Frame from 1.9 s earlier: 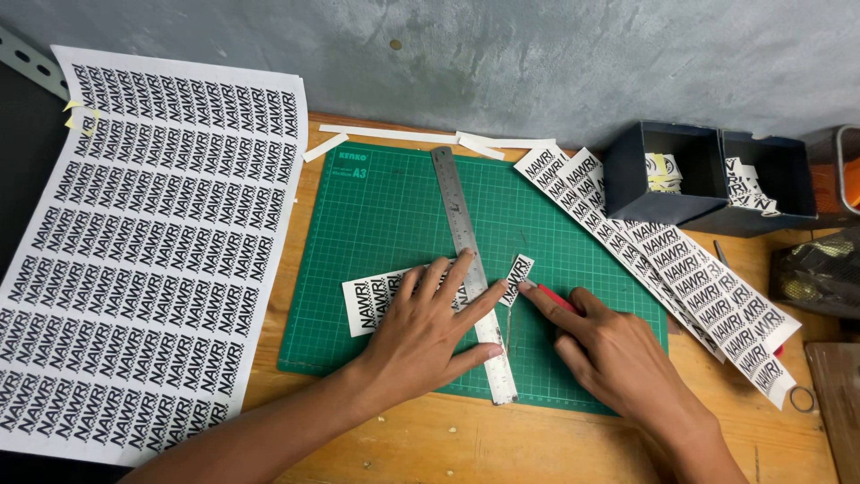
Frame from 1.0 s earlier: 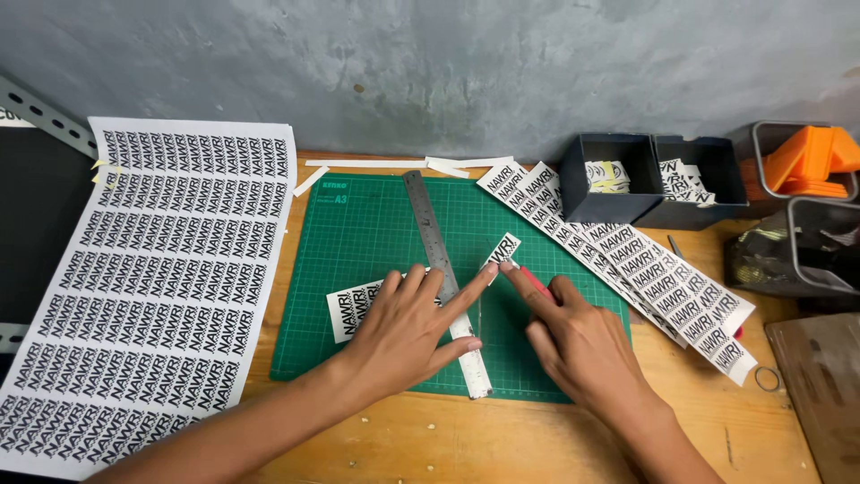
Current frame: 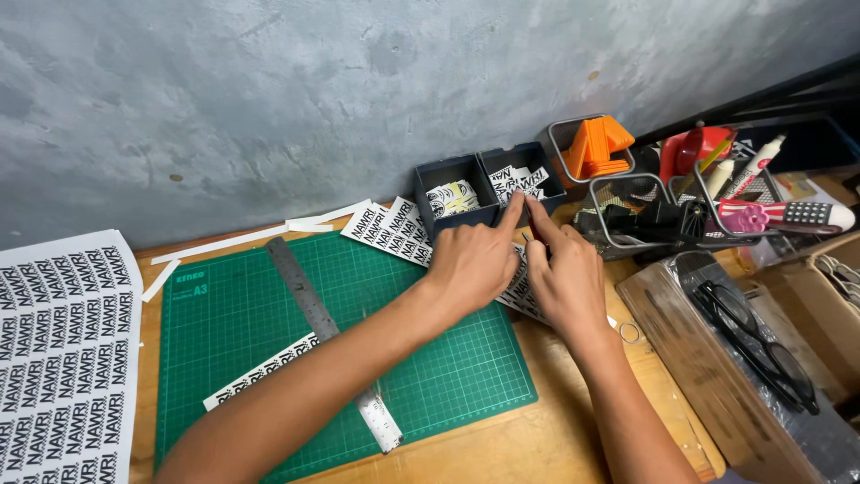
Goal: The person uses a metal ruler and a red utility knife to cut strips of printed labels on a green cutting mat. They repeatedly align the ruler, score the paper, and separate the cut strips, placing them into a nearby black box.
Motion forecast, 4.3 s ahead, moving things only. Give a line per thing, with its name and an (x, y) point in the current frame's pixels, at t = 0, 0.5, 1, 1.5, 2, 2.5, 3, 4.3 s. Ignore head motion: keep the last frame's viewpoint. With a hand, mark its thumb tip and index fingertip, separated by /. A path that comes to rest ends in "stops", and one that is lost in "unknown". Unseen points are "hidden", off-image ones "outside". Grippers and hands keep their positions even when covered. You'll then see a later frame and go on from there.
short strip of printed labels: (269, 375) (269, 375) (269, 392) (291, 377) stops
single cut NAWRI label: (527, 184) (509, 188) hidden hidden hidden hidden hidden hidden
left hand: (504, 253)/(516, 193) (436, 300)/(449, 225) (339, 428)/(309, 364) (354, 400)/(321, 351) (356, 407)/(318, 350) stops
right hand: (540, 243)/(528, 202) (494, 271)/(473, 224) (404, 356)/(365, 313) (395, 359)/(362, 319) (392, 360)/(364, 318) (374, 385)/(363, 320) (372, 391)/(365, 320) (370, 391)/(367, 318)

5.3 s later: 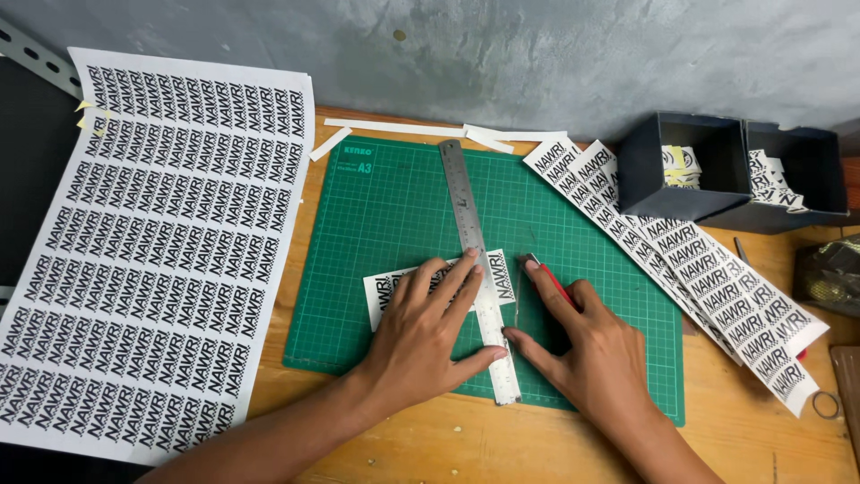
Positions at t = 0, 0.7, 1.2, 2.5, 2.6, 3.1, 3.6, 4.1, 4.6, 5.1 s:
red utility knife: (556, 284) (555, 283) (557, 284) (557, 284) (557, 284) (557, 284) (569, 284) (586, 270) (584, 271) (540, 289)
right hand: (509, 336)/(532, 263) (509, 335)/(532, 262) (509, 335)/(533, 262) (508, 334)/(533, 262) (509, 333)/(533, 261) (508, 334)/(533, 261) (548, 307)/(572, 242) (569, 288)/(588, 242) (567, 290)/(586, 243) (536, 313)/(535, 260)

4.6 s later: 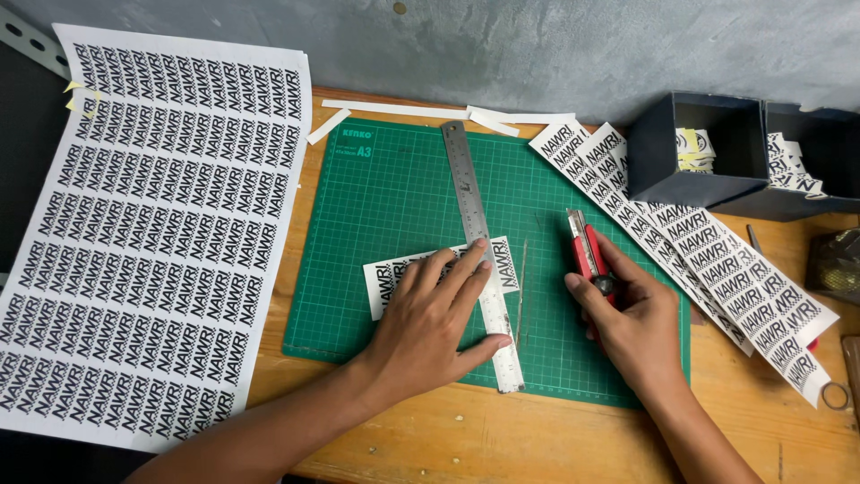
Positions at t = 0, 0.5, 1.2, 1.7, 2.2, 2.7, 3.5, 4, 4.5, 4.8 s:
red utility knife: (590, 259) (545, 278) (521, 275) (509, 265) (574, 249) (570, 252) (570, 253) (567, 255) (550, 262) (549, 261)
right hand: (572, 279)/(592, 230) (540, 303)/(539, 248) (527, 301)/(523, 247) (529, 304)/(513, 250) (563, 265)/(576, 216) (561, 272)/(576, 223) (559, 272)/(573, 223) (556, 277)/(566, 229) (542, 286)/(553, 231) (541, 288)/(553, 231)

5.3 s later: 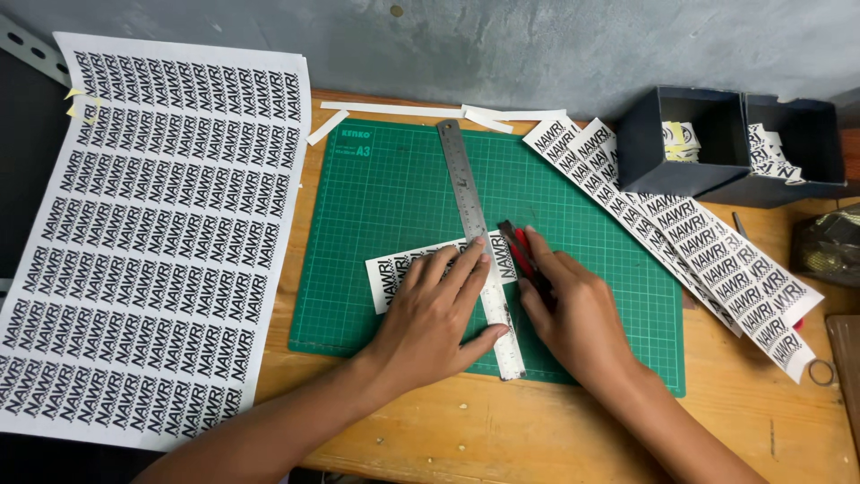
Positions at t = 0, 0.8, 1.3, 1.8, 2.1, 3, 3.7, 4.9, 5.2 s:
red utility knife: (524, 261) (521, 262) (514, 260) (510, 258) (576, 220) (573, 223) (520, 259) (508, 274) (514, 300)
right hand: (525, 284)/(526, 232) (523, 285)/(520, 237) (526, 286)/(515, 239) (532, 285)/(510, 237) (564, 241)/(580, 191) (561, 245)/(577, 199) (524, 280)/(520, 230) (528, 304)/(507, 242) (534, 340)/(516, 276)

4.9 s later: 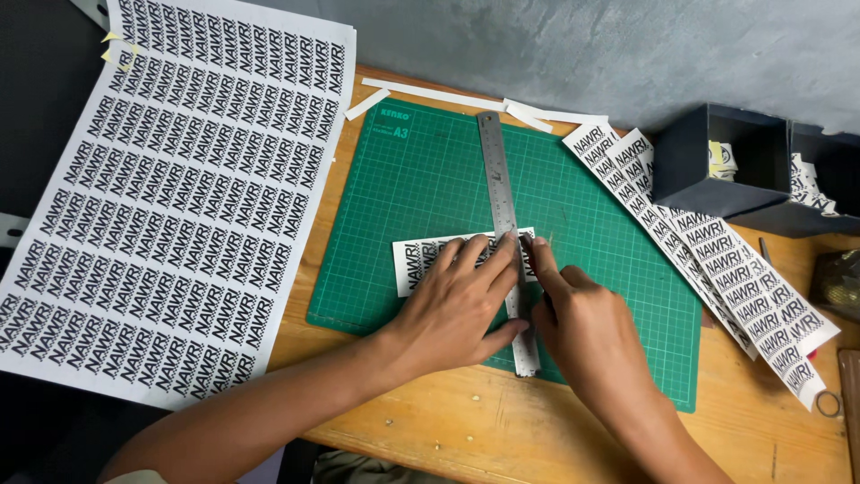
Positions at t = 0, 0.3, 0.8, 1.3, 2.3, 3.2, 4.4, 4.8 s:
red utility knife: (535, 273) (537, 299) (557, 327) (605, 316) (747, 268) (796, 254) (582, 231) (575, 240)
single cut NAWRI label: hidden (529, 251) (529, 251) (572, 267) (760, 197) (845, 186) hidden hidden
left hand: (527, 325)/(517, 257) (528, 323)/(517, 255) (531, 325)/(519, 261) (528, 321)/(550, 261) (666, 295)/(765, 221) (726, 266)/(832, 185) (536, 314)/(520, 238) (532, 310)/(518, 238)
right hand: (552, 304)/(538, 241) (552, 341)/(542, 276) (560, 359)/(560, 294) (605, 345)/(605, 273) (744, 286)/(761, 221) (779, 274)/(834, 206) (574, 257)/(590, 201) (570, 263)/(583, 210)

